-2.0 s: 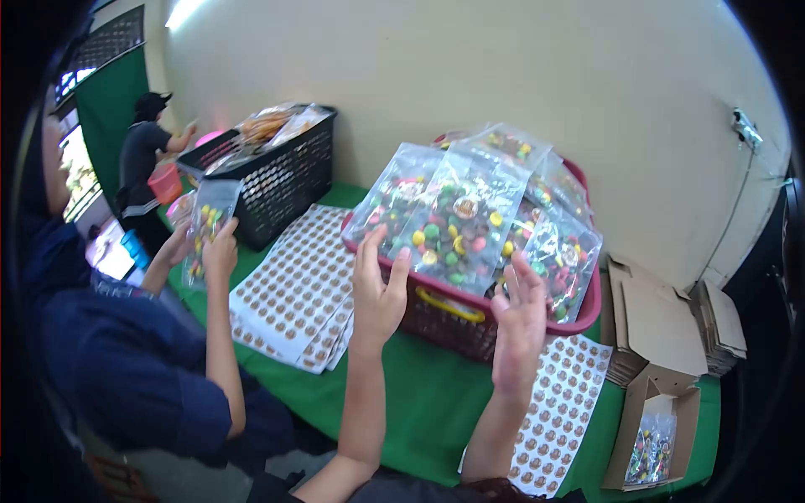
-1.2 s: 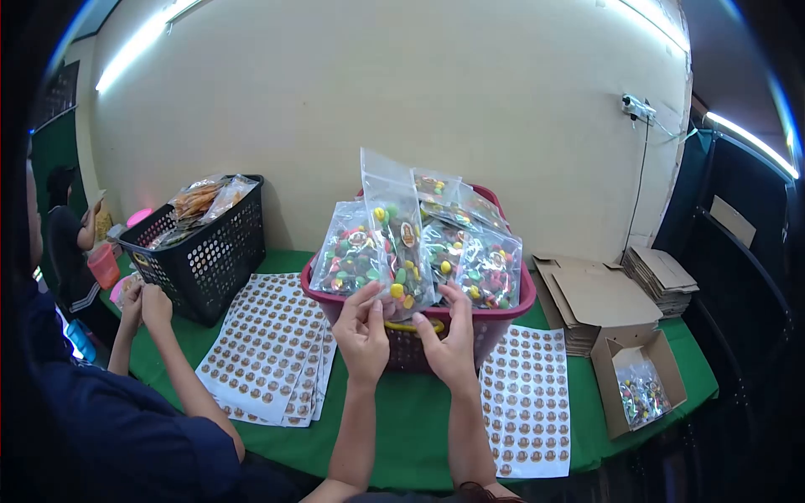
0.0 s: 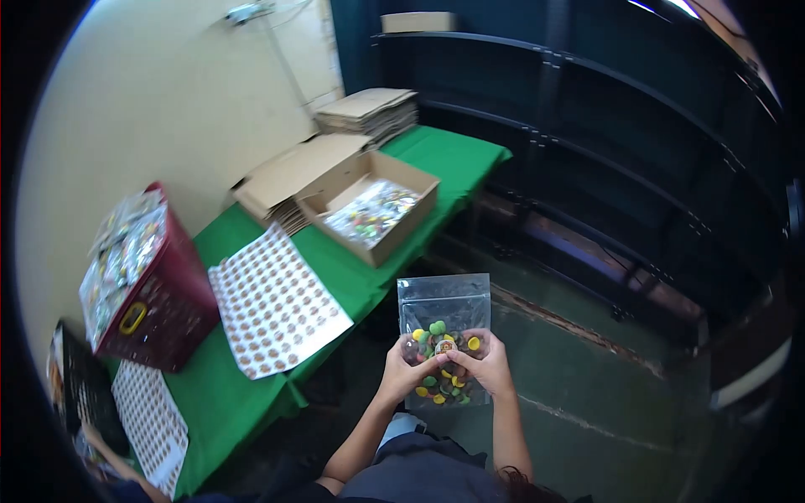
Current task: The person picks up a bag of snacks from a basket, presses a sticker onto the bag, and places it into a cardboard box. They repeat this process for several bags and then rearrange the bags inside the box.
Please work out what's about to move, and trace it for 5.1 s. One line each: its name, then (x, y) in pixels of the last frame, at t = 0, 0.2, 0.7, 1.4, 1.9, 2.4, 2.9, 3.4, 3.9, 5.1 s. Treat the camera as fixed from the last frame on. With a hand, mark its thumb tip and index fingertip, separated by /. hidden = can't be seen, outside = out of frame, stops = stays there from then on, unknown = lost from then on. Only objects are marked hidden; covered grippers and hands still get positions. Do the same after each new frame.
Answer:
clear zip bag of colorful snacks: (444, 341) (516, 334) (520, 242) (446, 182) (412, 182) (404, 188) (390, 170) (376, 175) (378, 177) (380, 191)
left hand: (444, 357)/(428, 341) (509, 350)/(495, 333) (521, 251)/(510, 243) (446, 188)/(432, 191) (412, 190)/(398, 198) (409, 191)/(395, 205) (387, 179)/(371, 188) (372, 182)/(360, 192) (356, 181)/(355, 185) (351, 188)/(351, 193)
right hand: (452, 353)/(463, 336) (518, 344)/(528, 335) (528, 252)/(536, 248) (448, 182)/(450, 176) (411, 182)/(400, 183) (405, 190)/(388, 188) (392, 170)/(383, 167) (372, 171)/(362, 167) (372, 169)/(363, 173) (355, 183)/(354, 184)

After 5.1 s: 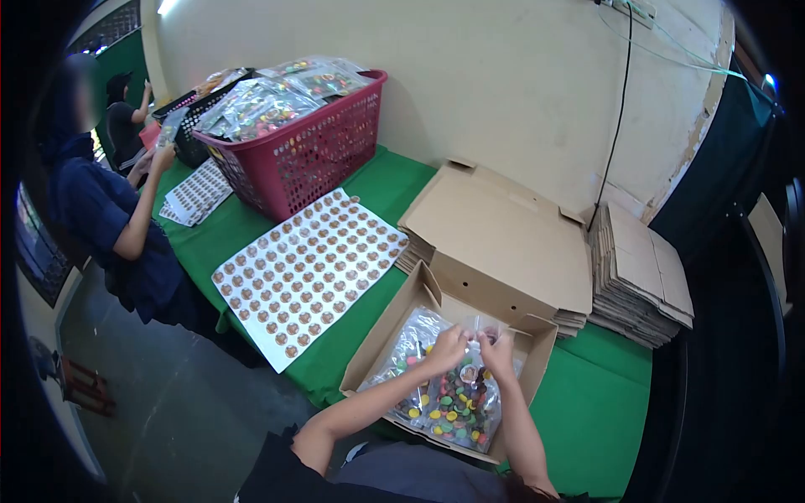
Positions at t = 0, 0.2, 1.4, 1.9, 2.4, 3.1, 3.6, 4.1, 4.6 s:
clear zip bag of colorful snacks: (468, 381) (463, 376) (468, 366) (471, 349) (514, 325) (480, 359) (467, 367) (467, 366) (472, 372)
left hand: (467, 332)/(466, 333) (460, 327)/(465, 331) (476, 322)/(476, 327) (461, 305)/(463, 312) (464, 318)/(462, 291) (467, 324)/(479, 330) (471, 327)/(475, 326) (472, 329)/(473, 325) (474, 337)/(471, 332)
right hand: (482, 333)/(484, 332) (490, 333)/(479, 333) (486, 327)/(487, 329) (508, 322)/(506, 328) (552, 316)/(546, 318) (510, 341)/(495, 330) (474, 332)/(473, 330) (479, 330)/(479, 329) (481, 333)/(480, 334)

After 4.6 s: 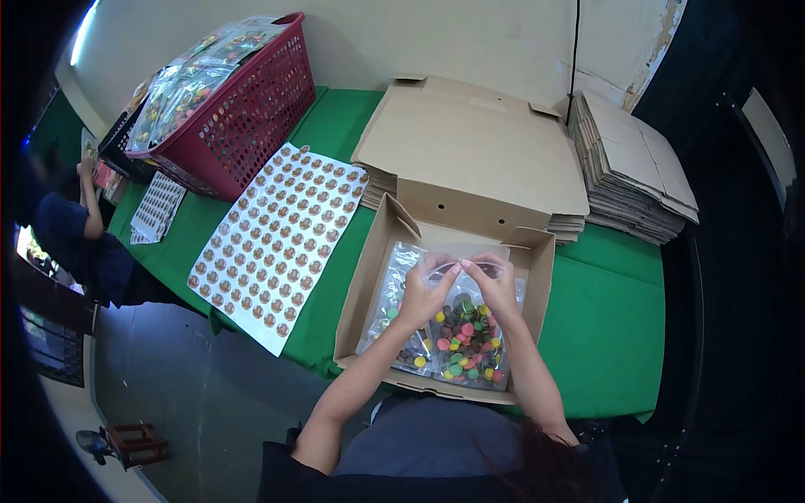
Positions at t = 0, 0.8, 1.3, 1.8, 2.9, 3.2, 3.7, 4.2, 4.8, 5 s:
clear zip bag of colorful snacks: (467, 309) (449, 311) (458, 310) (427, 293) (462, 266) (455, 254) (461, 226) (560, 238) (504, 261) (466, 280)
left hand: (459, 269)/(455, 264) (423, 250)/(432, 250) (432, 251)/(411, 231) (422, 251)/(441, 239) (456, 265)/(453, 265) (447, 252)/(447, 254) (449, 243)/(449, 235) (310, 260)/(319, 247) (415, 296)/(418, 284) (458, 297)/(452, 281)
right hand: (466, 263)/(466, 264) (492, 259)/(481, 263) (496, 259)/(485, 256) (454, 290)/(443, 260) (475, 262)/(483, 257) (468, 284)/(480, 251) (494, 266)/(493, 252) (549, 296)/(543, 288) (531, 313)/(528, 303) (492, 341)/(494, 320)

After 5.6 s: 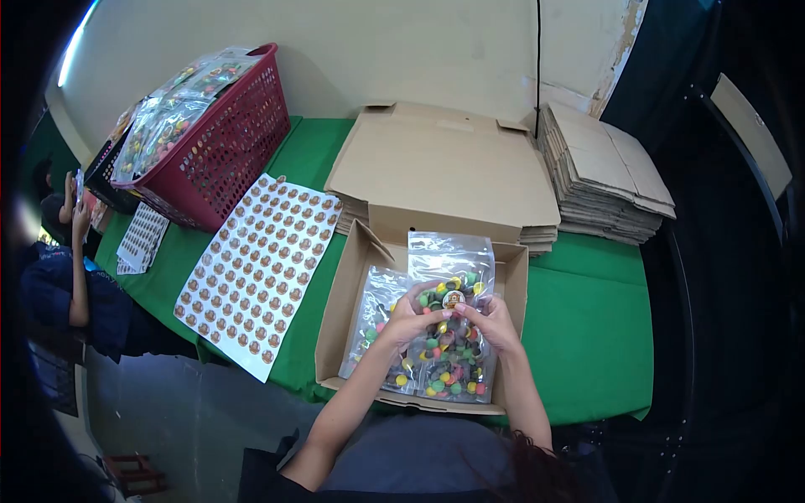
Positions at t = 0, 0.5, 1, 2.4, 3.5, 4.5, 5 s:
clear zip bag of colorful snacks: (452, 297) (453, 302) (454, 307) (448, 333) (519, 263) (454, 319) (446, 326)
left hand: (451, 309)/(440, 289) (452, 313)/(449, 304) (452, 320)/(446, 305) (448, 295)/(447, 295) (385, 312)/(412, 256) (435, 286)/(457, 284) (439, 290)/(442, 287)
right hand: (459, 307)/(460, 303) (462, 313)/(463, 293) (458, 315)/(468, 289) (455, 294)/(456, 291) (528, 297)/(521, 270) (474, 279)/(469, 278) (452, 293)/(450, 290)

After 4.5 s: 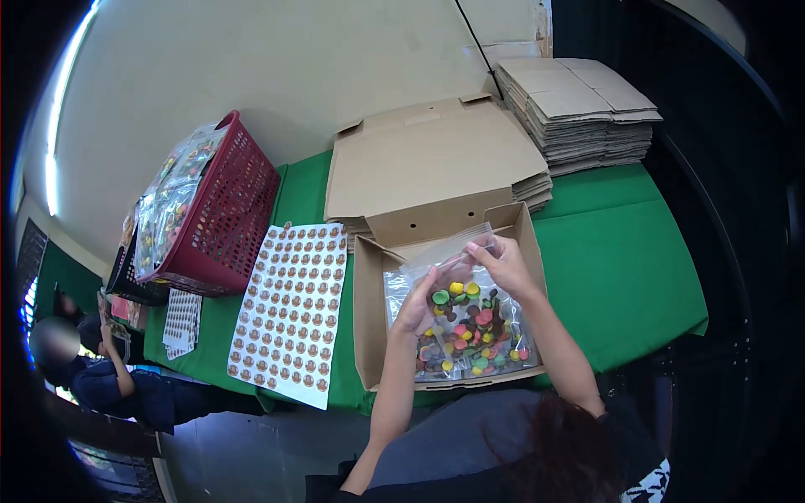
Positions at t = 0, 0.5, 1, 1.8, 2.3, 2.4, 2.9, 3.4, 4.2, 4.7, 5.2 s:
clear zip bag of colorful snacks: (463, 292) (457, 302) (451, 290) (421, 244) (421, 238) (450, 203) (430, 249) (490, 316) stops
left hand: (435, 267)/(458, 259) (443, 270)/(445, 266) (400, 262)/(414, 261) (413, 265)/(426, 256) (392, 263)/(414, 248) (373, 271)/(403, 248) (426, 276)/(403, 257) (487, 330)/(463, 310) (448, 401)/(407, 409) (411, 474)/(383, 481) outside
right hand: (469, 249)/(467, 250) (453, 269)/(453, 267) (475, 253)/(467, 245) (466, 256)/(477, 228) (461, 268)/(458, 265) (477, 246)/(473, 243) (487, 286)/(484, 268) (580, 297)/(576, 289) (516, 367)/(500, 351) (471, 391)/(456, 371) (355, 495)/(339, 480)

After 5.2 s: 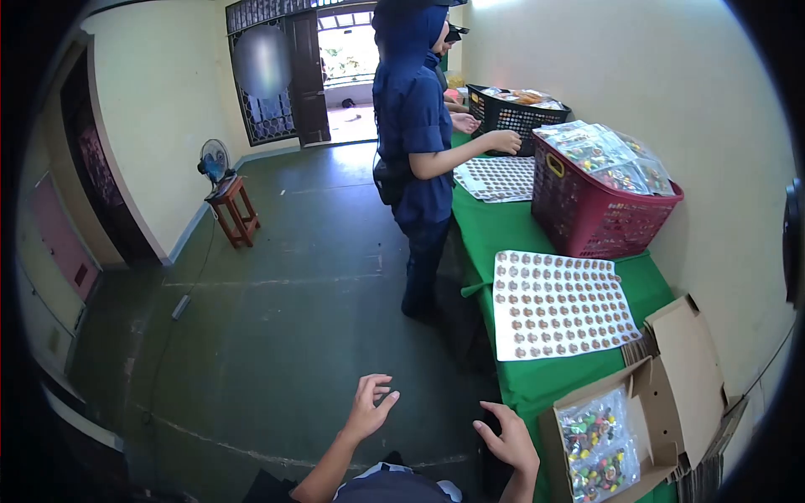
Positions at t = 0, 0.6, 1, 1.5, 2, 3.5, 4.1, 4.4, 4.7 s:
clear zip bag of colorful snacks: hidden hidden (573, 135) (573, 135) (574, 134) (405, 398) outside outside outside
left hand: (396, 394)/(388, 378) (397, 325)/(397, 323) (428, 245)/(429, 244) (474, 205)/(477, 206) (555, 137)/(556, 134) (393, 366)/(410, 384) (488, 470)/(489, 479) (613, 437)/(610, 438) (598, 432)/(613, 406)
right hand: (479, 425)/(487, 405) (471, 312)/(479, 301) (485, 277)/(500, 269) (491, 256)/(504, 263) (485, 257)/(500, 262) (367, 383)/(396, 411) (423, 495)/outside outside outside

